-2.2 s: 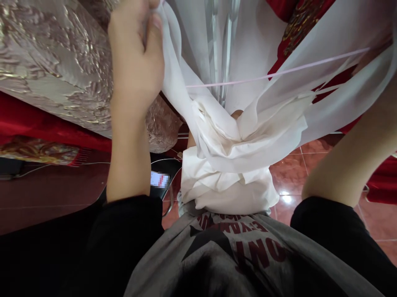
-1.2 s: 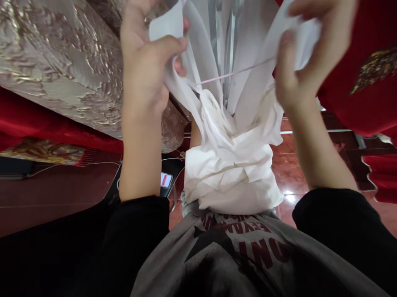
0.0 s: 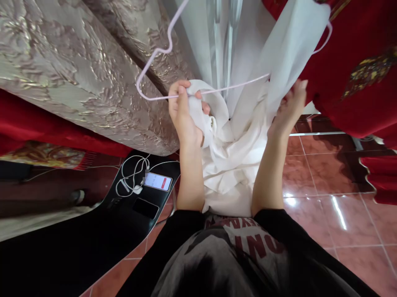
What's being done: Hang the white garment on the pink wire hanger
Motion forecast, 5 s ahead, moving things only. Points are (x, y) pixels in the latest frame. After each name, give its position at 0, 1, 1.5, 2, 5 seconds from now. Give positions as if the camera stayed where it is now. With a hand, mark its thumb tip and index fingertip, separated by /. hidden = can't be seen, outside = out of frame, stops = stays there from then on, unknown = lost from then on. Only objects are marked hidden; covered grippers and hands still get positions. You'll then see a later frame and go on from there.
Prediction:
white garment: (234, 148) (239, 151) (237, 150) (232, 157) (232, 153)
pink wire hanger: (233, 81) (247, 84) (243, 84) (247, 82) (250, 68)
left hand: (180, 85)/(188, 90) (186, 87)/(192, 93) (182, 89)/(191, 93) (189, 90)/(196, 93) (176, 69)/(181, 74)
right hand: (301, 83)/(288, 75) outside/(378, 3) (365, 10)/(347, 11) (283, 76)/(261, 80) unknown

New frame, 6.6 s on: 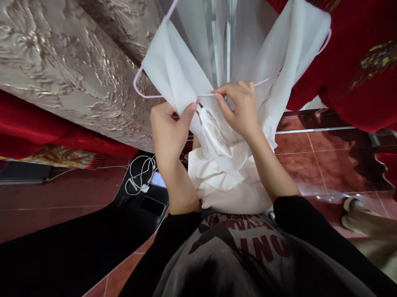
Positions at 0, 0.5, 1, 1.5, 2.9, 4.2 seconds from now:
pink wire hanger: (233, 84) (235, 82) (230, 86) (218, 86) (242, 79) (252, 77)
left hand: (195, 105)/(198, 106) (129, 51)/(131, 23) (165, 99)/(164, 87) (171, 86)/(185, 95) (174, 85)/(187, 92) (155, 49)/(165, 58)
right hand: (215, 95)/(214, 100) (217, 94)/(213, 100) (218, 93)/(215, 99) (303, 77)/(329, 54) (335, 93)/(337, 65) (255, 81)/(256, 85)

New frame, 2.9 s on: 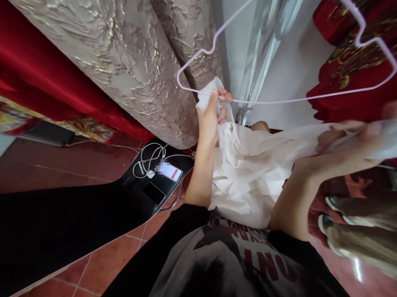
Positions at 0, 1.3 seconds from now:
pink wire hanger: (282, 95) (290, 95)
left hand: (215, 87)/(225, 95) (213, 53)/(218, 62)
right hand: (386, 129)/(390, 102) (294, 99)/(291, 102)

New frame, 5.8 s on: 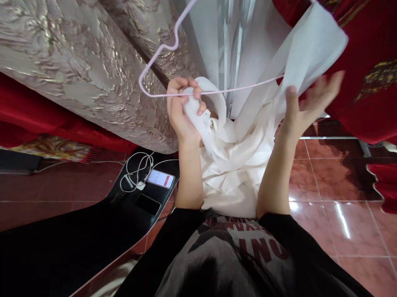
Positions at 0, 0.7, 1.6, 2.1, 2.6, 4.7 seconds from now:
pink wire hanger: (239, 83) (246, 85) (249, 85) (256, 80) (260, 81) hidden
left hand: (180, 93)/(178, 89) (197, 97)/(192, 92) (190, 91)/(184, 86) (197, 96)/(191, 89) (175, 106)/(164, 92) unknown

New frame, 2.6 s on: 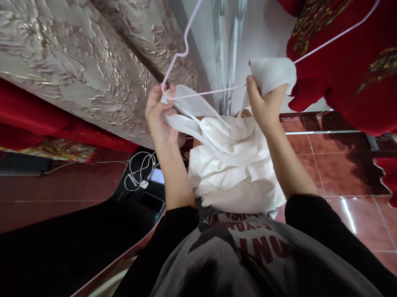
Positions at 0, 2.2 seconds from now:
right hand: (250, 77)/(245, 78) (332, 1)/(321, 32)

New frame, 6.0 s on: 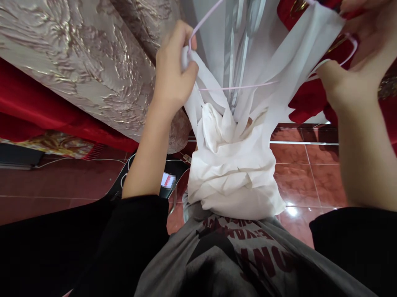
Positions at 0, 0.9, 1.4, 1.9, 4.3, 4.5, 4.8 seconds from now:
white garment: (233, 157) (234, 158) (237, 159) stops
pink wire hanger: (261, 78) (257, 76) (256, 79) (261, 77) (260, 83) (247, 85) (250, 87)
left hand: (186, 72)/(193, 56) (179, 81)/(194, 53) (167, 64)/(161, 28) (169, 66)/(171, 38) (157, 109)/(155, 104) (155, 91)/(139, 74) (133, 81)/(114, 53)
right hand: (314, 66)/(330, 19) (305, 90)/(325, 76) (311, 56)/(307, 36) unknown

